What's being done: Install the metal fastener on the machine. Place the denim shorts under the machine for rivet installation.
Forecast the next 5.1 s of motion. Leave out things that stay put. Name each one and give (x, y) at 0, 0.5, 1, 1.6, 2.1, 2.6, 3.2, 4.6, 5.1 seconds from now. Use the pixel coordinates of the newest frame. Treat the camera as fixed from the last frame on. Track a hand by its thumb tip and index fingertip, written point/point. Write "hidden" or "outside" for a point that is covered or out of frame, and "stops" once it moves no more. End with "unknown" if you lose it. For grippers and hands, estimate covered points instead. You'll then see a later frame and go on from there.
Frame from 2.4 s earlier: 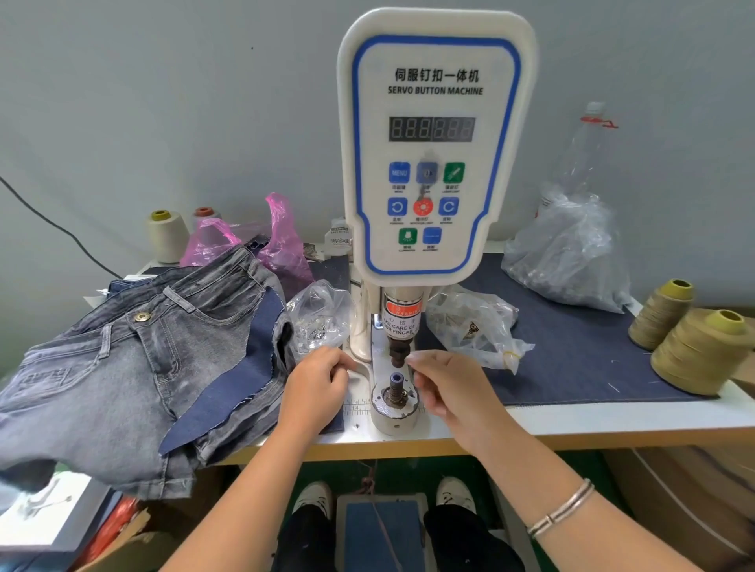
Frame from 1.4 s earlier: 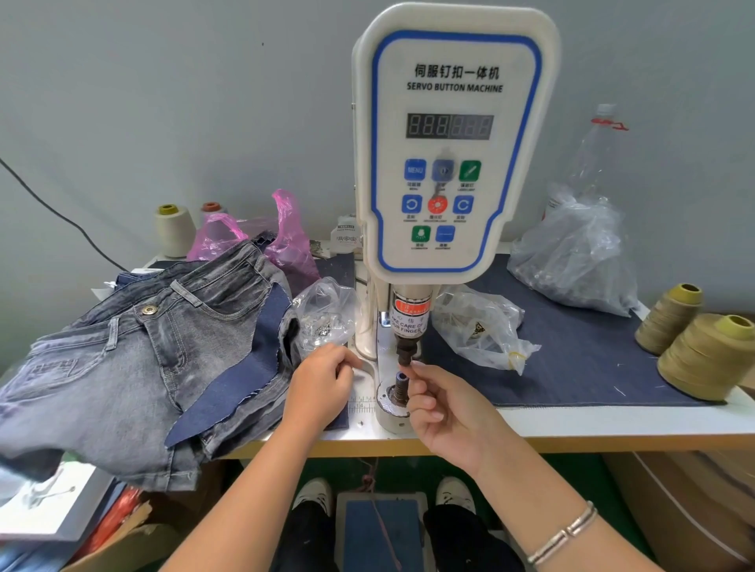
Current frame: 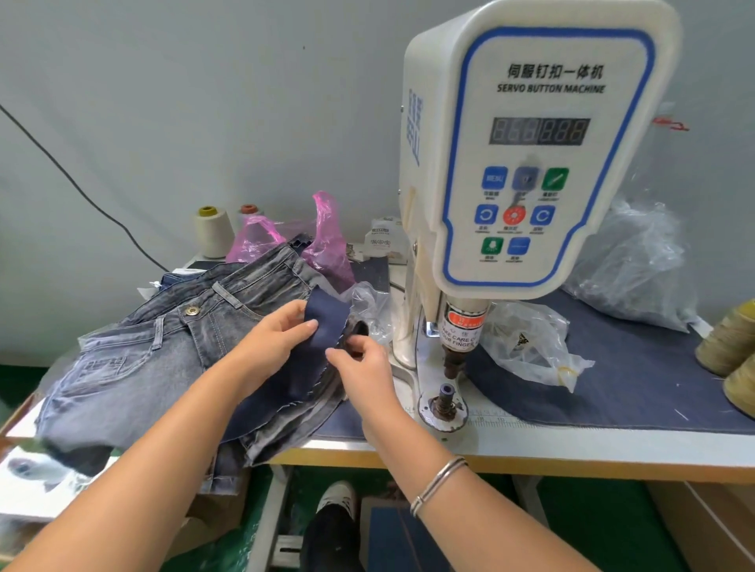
gray denim shorts with navy fabric strip: (189, 366) (187, 364) (218, 370) (206, 386) (439, 462) (533, 488) (500, 477) (456, 465) (445, 467)
left hand: (316, 324)/(325, 320) (322, 328)/(321, 314) (321, 293)/(338, 291) (278, 203)/(301, 182) (330, 337)/(321, 326) (419, 421)/(436, 398) (422, 390)/(437, 379) (389, 379)/(372, 389) (380, 370)/(389, 375)
right hand: (324, 348)/(338, 335) (338, 324)/(330, 322) (326, 304)/(314, 285) (298, 343)/(283, 339) (488, 425)/(447, 392) (548, 389)/(502, 378) (540, 391)/(539, 390) (513, 381)/(491, 387) (504, 409)/(489, 400)

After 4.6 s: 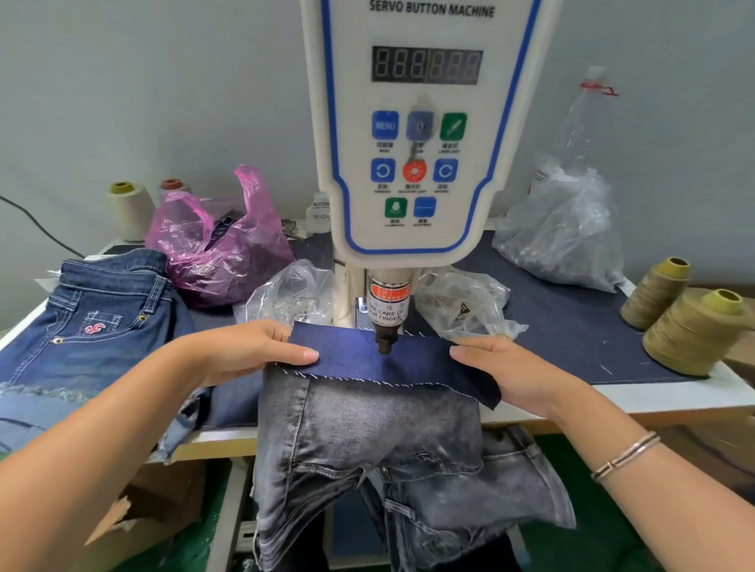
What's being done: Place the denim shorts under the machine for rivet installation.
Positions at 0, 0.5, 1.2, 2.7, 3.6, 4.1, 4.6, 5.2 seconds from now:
gray denim shorts with navy fabric strip: (389, 442) (380, 444) (434, 453) (435, 451) (419, 452) (418, 453) (424, 453) (415, 445)
left hand: (321, 361)/(303, 372) (312, 352)/(323, 356) (375, 384)/(384, 384) (370, 367)/(381, 373) (360, 365)/(375, 356) (359, 365)/(373, 355) (344, 374)/(346, 369) (311, 372)/(327, 366)
right hand: (448, 352)/(428, 360) (442, 380)/(427, 372) (467, 333)/(455, 345) (470, 357)/(462, 338) (457, 357)/(458, 342) (457, 358)/(456, 341) (452, 359)/(449, 356) (470, 350)/(448, 328)

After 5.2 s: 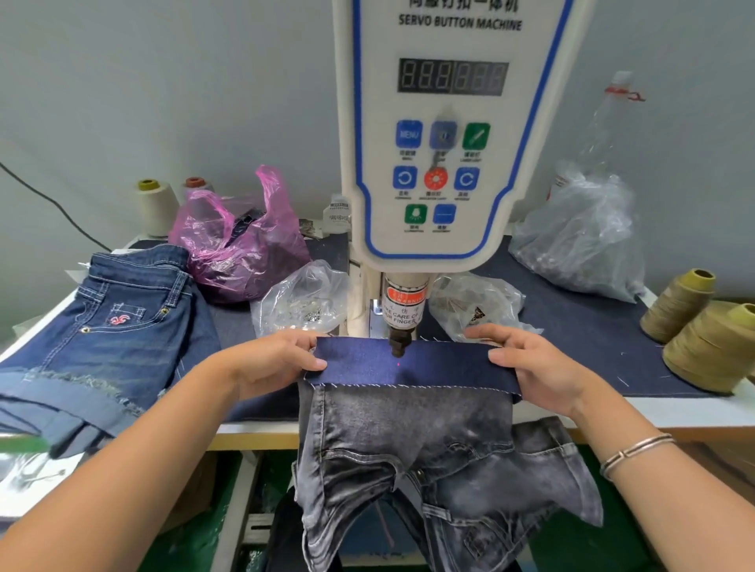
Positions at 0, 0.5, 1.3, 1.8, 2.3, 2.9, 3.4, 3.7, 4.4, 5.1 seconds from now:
gray denim shorts with navy fabric strip: (425, 448) (425, 447) (440, 455) (436, 455) (434, 453) (433, 457) (432, 460) (433, 459) (434, 470) (216, 389)
small brass rivet cap: hidden hidden hidden hidden hidden hidden hidden (395, 365) (386, 390) hidden
left hand: (324, 371)/(340, 365) (339, 363)/(350, 362) (386, 373)/(392, 358) (382, 370)/(396, 363) (379, 372)/(395, 358) (379, 373)/(394, 358) (379, 375)/(391, 360) (378, 376)/(389, 359) (366, 389)/(372, 374) (178, 186)/(221, 182)
right hand: (483, 356)/(462, 333) (483, 350)/(475, 332) (449, 339)/(435, 338) (463, 365)/(446, 359) (459, 359)/(447, 355) (460, 363)/(446, 359) (458, 363)/(446, 359) (457, 361)/(444, 357) (450, 386)/(463, 388) (316, 408)/(311, 345)

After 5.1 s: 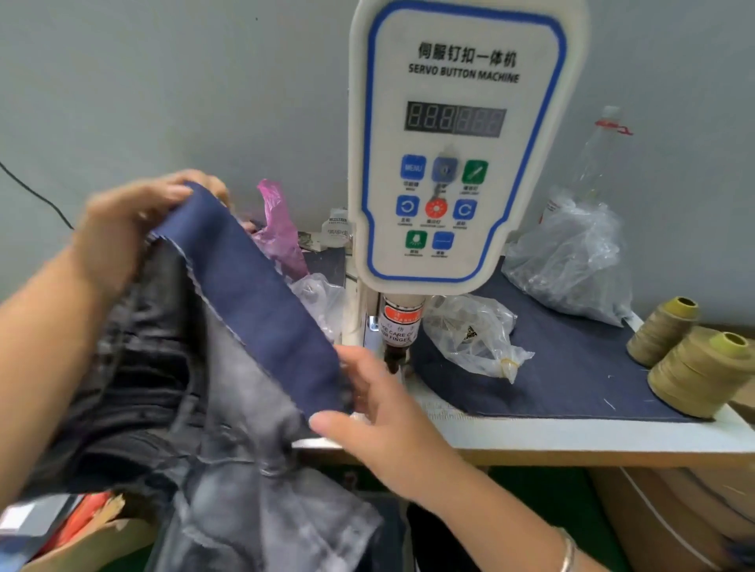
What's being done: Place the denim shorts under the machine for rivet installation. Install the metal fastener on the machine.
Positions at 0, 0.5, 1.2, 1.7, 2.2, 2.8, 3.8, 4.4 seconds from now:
gray denim shorts with navy fabric strip: (212, 401) (174, 383) (171, 386) stops
left hand: (185, 200)/(228, 198) (126, 201)/(104, 194) (296, 329)/(266, 362) (292, 333)/(267, 370) stops

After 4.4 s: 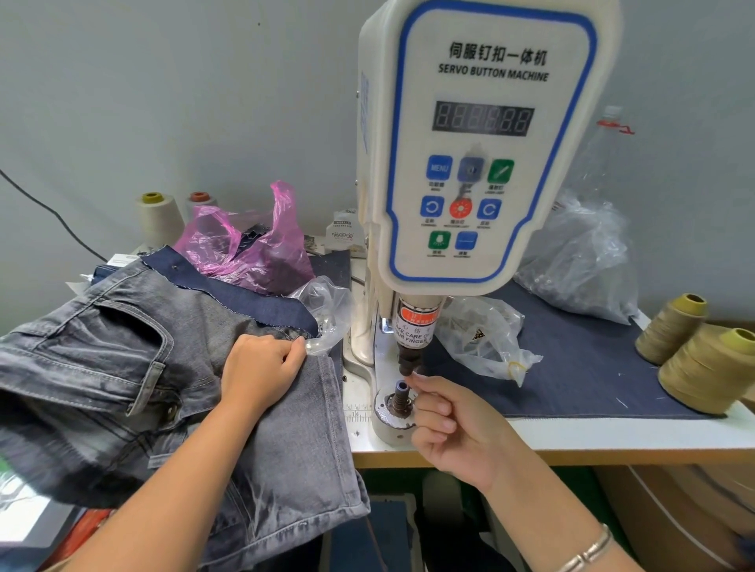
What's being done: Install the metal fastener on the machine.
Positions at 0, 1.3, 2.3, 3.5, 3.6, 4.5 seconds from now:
left hand: (300, 336)/(279, 375) (315, 322)/(321, 318) (310, 316)/(306, 322) (392, 381)/(387, 383) (395, 383)/(393, 385) (404, 382)/(393, 392)
right hand: (409, 385)/(411, 383) (447, 351)/(438, 354) (444, 352)/(436, 353) (413, 386)/(405, 376) (410, 387)/(403, 377) (447, 379)/(442, 365)

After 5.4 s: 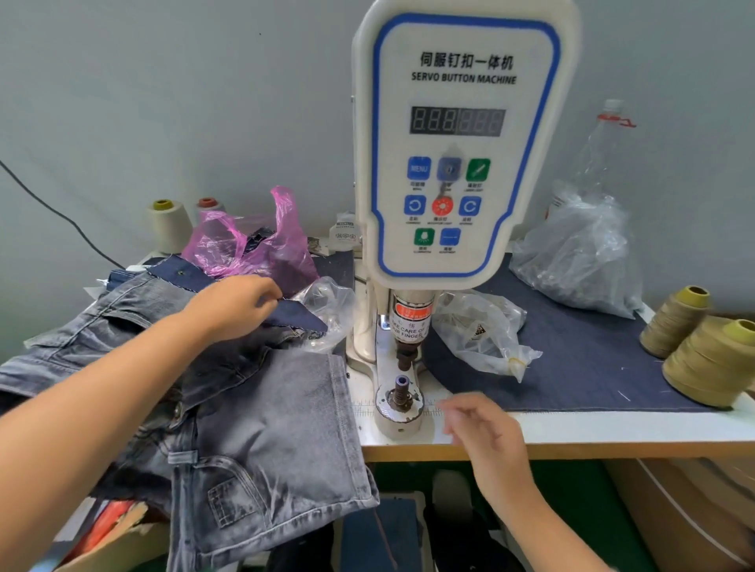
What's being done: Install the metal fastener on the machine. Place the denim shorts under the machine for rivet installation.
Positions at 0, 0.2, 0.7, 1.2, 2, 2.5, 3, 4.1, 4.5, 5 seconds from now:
gray denim shorts with navy fabric strip: (201, 407) (203, 406) (204, 400) (208, 394) (202, 397) (206, 398) (204, 396) (386, 472) (379, 464) (385, 465)
left hand: (271, 297)/(277, 293) (270, 301)/(274, 292) (253, 299)/(261, 296) (238, 289)/(236, 289) (251, 290)/(266, 292) (235, 305)/(239, 289) (195, 269)/(185, 278) (385, 361)/(359, 383) (372, 368)/(365, 388) (368, 362)/(358, 369)
right hand: (443, 408)/(432, 407) (388, 470)/(368, 469) (289, 396)/(272, 385) (273, 330)/(290, 306) (264, 327)/(284, 341) (272, 330)/(286, 315) (280, 315)/(284, 301) (427, 381)/(433, 376) (420, 368)/(423, 358) (416, 367)/(426, 354)

